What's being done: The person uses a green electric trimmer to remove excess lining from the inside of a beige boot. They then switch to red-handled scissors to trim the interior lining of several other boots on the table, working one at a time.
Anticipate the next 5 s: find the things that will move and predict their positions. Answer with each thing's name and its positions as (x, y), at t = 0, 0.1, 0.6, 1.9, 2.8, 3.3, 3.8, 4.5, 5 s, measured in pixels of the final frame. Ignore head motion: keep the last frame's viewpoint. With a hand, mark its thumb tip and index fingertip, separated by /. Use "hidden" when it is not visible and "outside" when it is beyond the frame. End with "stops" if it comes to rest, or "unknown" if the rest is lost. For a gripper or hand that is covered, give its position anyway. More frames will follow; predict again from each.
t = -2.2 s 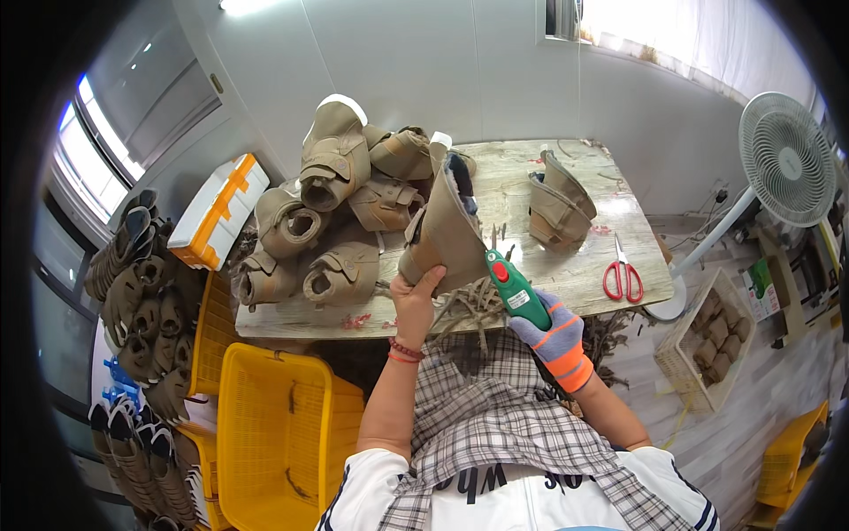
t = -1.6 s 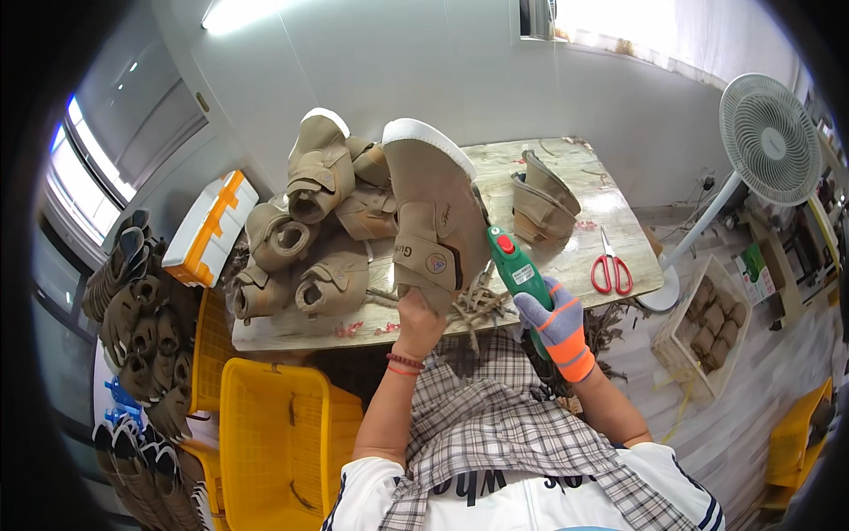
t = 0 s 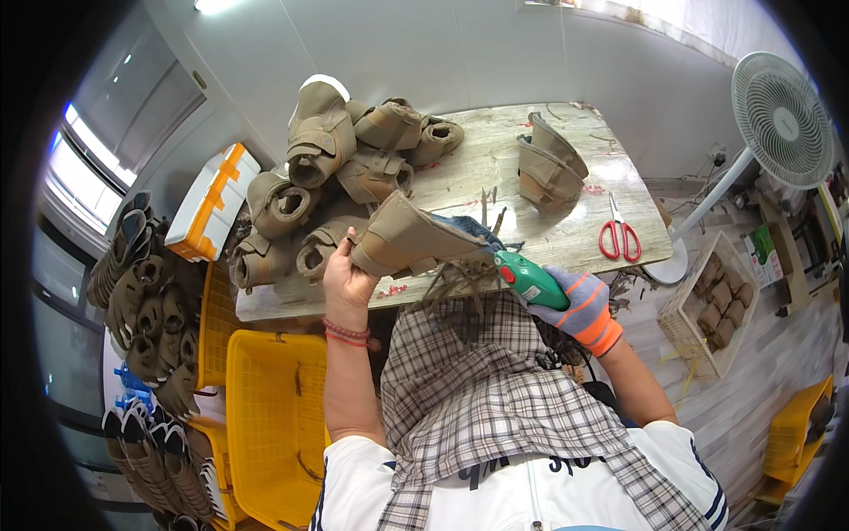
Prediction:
green electric trimmer: (529, 281) (529, 280) (516, 272) (593, 254) (568, 266) (501, 280) (500, 275) (499, 247) (507, 239)
beige boot upper: (414, 239) (417, 238) (420, 228) (499, 153) stops
beige boot upper: (548, 181) (548, 181) (548, 181) (557, 177) (489, 215) (384, 226) (401, 219) (401, 195) (416, 208)
beige boot upper: (556, 146) (556, 146) (556, 146) (558, 144) (536, 193) (529, 211) stops
left hand: (347, 232)/(368, 221) (353, 231)/(374, 219) (356, 227)/(373, 212) (529, 176)/(532, 200) (469, 233)/(471, 222) (368, 260)/(362, 243) (392, 254)/(382, 234) (428, 277)/(426, 278) (427, 292)/(436, 277)
right hand: (536, 309)/(550, 270) (533, 308)/(545, 269) (518, 302)/(530, 260) (585, 277)/(599, 262) (562, 291)/(579, 269) (501, 312)/(515, 271) (500, 312)/(514, 270) (501, 280)/(511, 253) (514, 263)/(511, 247)

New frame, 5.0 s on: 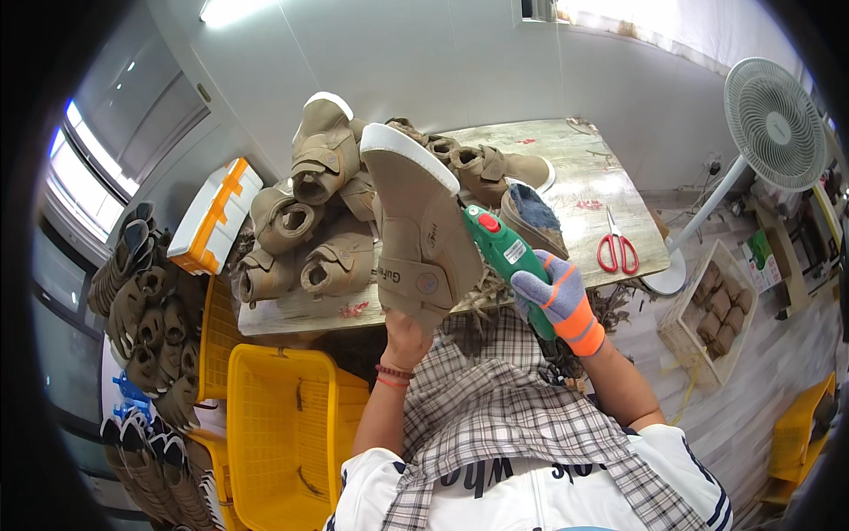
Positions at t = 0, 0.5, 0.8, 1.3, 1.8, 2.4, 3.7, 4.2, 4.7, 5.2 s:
green electric trimmer: (508, 255) (545, 266) (541, 293) (528, 292) (515, 290) (506, 281) (600, 268) (586, 298) (566, 303) (552, 269)
beige boot upper: (419, 226) (408, 251) (400, 251) (410, 251) (408, 252) (402, 229) (463, 186) stops
beige boot upper: (533, 220) (533, 220) (533, 220) (533, 220) (533, 220) (533, 220) (537, 229) (521, 229) (495, 220) (470, 194)
left hand: (430, 308)/(439, 293) (334, 248)/(354, 225) (327, 248)/(337, 239) (347, 251)/(355, 243) (344, 257)/(353, 248) (375, 282)/(368, 242) (508, 254)/(519, 259) (483, 247)/(489, 231) (466, 256)/(457, 228) (475, 276)/(468, 269)
right hand: (515, 279)/(512, 263) (546, 299)/(558, 265) (542, 324)/(558, 282) (532, 323)/(549, 278) (518, 324)/(533, 276) (507, 321)/(518, 272) (595, 292)/(603, 281) (577, 326)/(597, 295) (560, 336)/(579, 295) (547, 309)/(563, 272)

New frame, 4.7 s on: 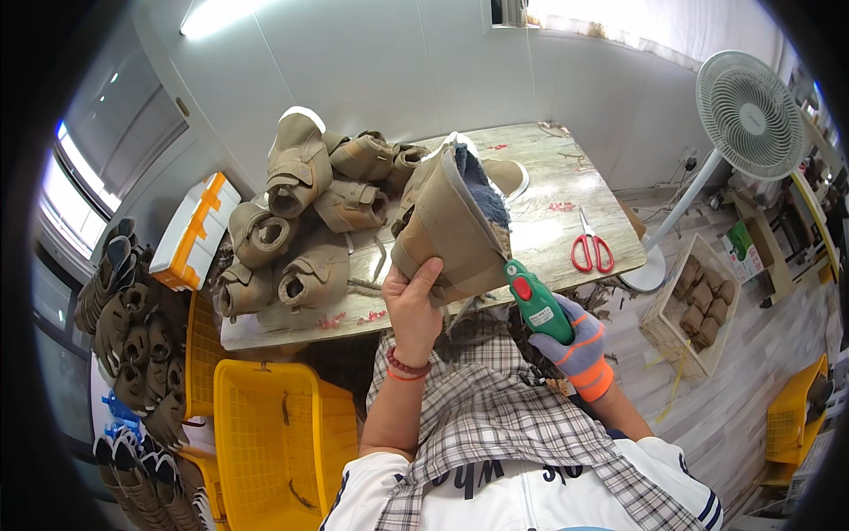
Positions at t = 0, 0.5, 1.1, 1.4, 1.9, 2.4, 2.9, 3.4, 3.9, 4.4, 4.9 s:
green electric trimmer: (537, 304) (521, 271) (504, 249) (506, 233) (498, 293) (487, 298) (464, 297) (451, 284) (491, 248) (549, 214) (534, 210)
beige boot upper: (454, 226) (431, 202) (408, 206) (405, 222) (353, 264) (360, 268) (360, 251) (345, 231) (359, 207) (394, 133) (382, 152)
left hand: (434, 262)/(425, 235) (445, 282)/(438, 276) (422, 303)/(432, 285) (415, 316)/(408, 295) (278, 268)/(286, 258) (298, 266)/(306, 256) (299, 274)/(310, 251) (318, 287)/(310, 252) (360, 284)/(358, 264) (368, 147)/(374, 135) (385, 270)/(371, 257)
right hand: (533, 337)/(550, 296) (518, 311)/(533, 274) (510, 281)/(508, 260) (510, 266)/(512, 250) (503, 322)/(517, 281) (496, 328)/(506, 284) (473, 329)/(481, 283) (455, 324)/(463, 273) (488, 283)/(502, 249) (544, 229)/(564, 219) (512, 235)/(523, 217)

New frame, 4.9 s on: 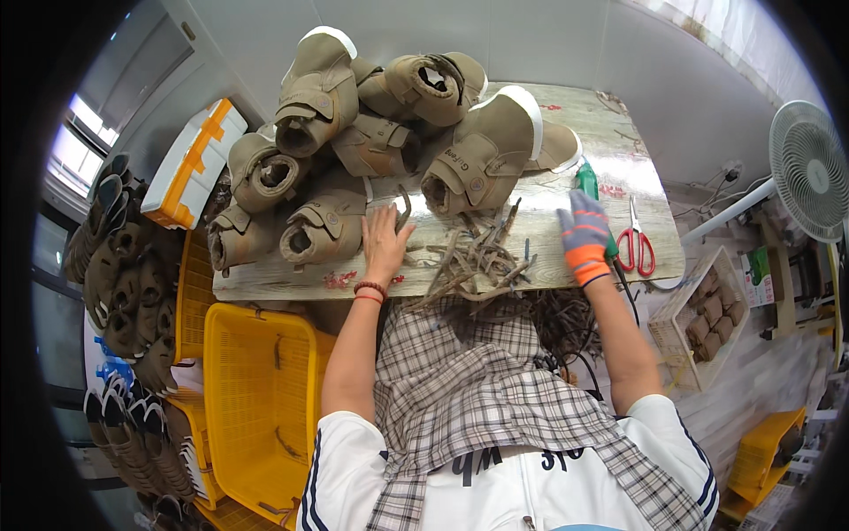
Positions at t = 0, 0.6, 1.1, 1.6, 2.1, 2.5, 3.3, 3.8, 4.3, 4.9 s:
green electric trimmer: (588, 190) (594, 213) stops
red-handled scissors: (634, 240) (634, 240) (634, 240) (634, 240) (634, 240) (634, 240) (642, 230) (643, 229) (604, 310) (436, 354)
beige boot upper: (322, 226) (322, 226) (322, 226) (322, 226) (322, 226) (322, 226) (325, 229) (424, 359) (437, 371) (422, 371)
bunch of beige lining scraps: (478, 260) (501, 261) (532, 342) (523, 332) (596, 344) hidden hidden hidden hidden hidden
left hand: (409, 225)/(393, 207) (515, 279)/(514, 254) (522, 302)/(526, 291) (502, 341)/(488, 305) (581, 345)/(602, 330) (543, 300)/(543, 287) (290, 249)/(282, 250) (334, 368)/(354, 363) (358, 384)/(377, 378) (360, 389)/(373, 384)
right hand: (559, 211)/(574, 194) (520, 271)/(521, 251) (618, 288)/(617, 269) (506, 256)/(503, 236) (615, 320)/(613, 303) (625, 282)/(625, 273) (648, 256)/(656, 243) (649, 253)/(655, 243) (599, 308)/(603, 292) (459, 362)/(462, 342)

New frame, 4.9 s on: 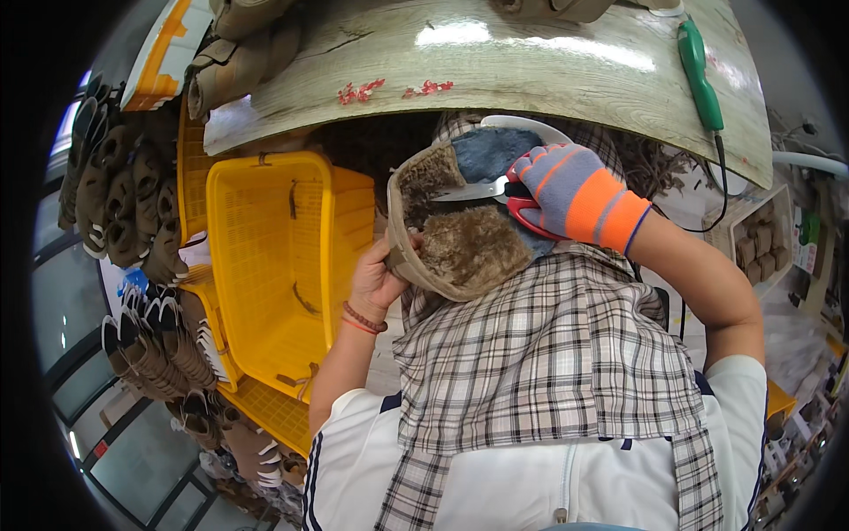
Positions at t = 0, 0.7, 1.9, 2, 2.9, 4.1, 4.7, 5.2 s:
red-handled scissors: (496, 190) (499, 218) (485, 217) (485, 216) (491, 194) (622, 105) (660, 77) (725, 140)
beige boot upper: (550, 8) (550, 8) (550, 8) (550, 8) (550, 8) (550, 8) outside (527, 148)
beige boot upper: (467, 212) (469, 216) (465, 222) (465, 222) (462, 219) (408, 48) (435, 37) (435, 37)
left hand: (384, 236)/(402, 229) (384, 233)/(408, 226) (384, 236)/(411, 233) (384, 236)/(411, 233) (383, 235)/(409, 230) (404, 129)/(394, 116) (549, 25)/(526, 3) (391, 69)/(434, 76)
right hand: (523, 205)/(528, 179) (530, 226)/(534, 198) (526, 230)/(528, 203) (526, 231)/(529, 204) (533, 210)/(535, 194) (604, 125)/(624, 110) (635, 86)/(655, 91) (695, 141)/(693, 124)

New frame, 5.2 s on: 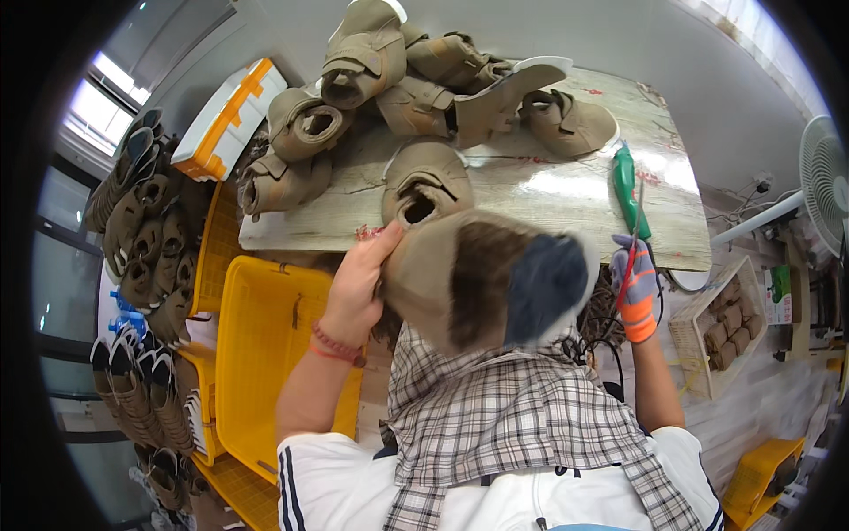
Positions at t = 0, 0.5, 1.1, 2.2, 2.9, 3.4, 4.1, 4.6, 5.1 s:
red-handled scissors: (633, 244) (487, 309) (461, 329) (454, 331) (442, 315) (451, 307) (604, 218) (543, 206) (551, 200)
beige boot upper: (478, 281) (428, 314) (431, 334) (429, 333) (424, 332) (432, 321) (554, 241) (512, 258) (544, 273)
beige boot upper: (426, 186) (426, 186) (426, 186) (426, 186) (426, 186) (426, 186) (420, 205) (451, 261) (489, 271)
left hand: (398, 229)/(422, 235) (366, 339)/(381, 331) (387, 358)/(391, 346) (383, 360)/(387, 349) (371, 337)/(383, 332) (396, 324)/(401, 314) (375, 231)/(386, 212) (406, 270)/(424, 248) (446, 261)/(477, 253)
right hand: (615, 253)/(614, 240) (504, 322)/(507, 304) (479, 337)/(481, 317) (474, 332)/(479, 320) (461, 317)/(468, 309) (446, 340)/(453, 311) (545, 239)/(560, 211) (502, 250)/(500, 219) (517, 235)/(520, 214)

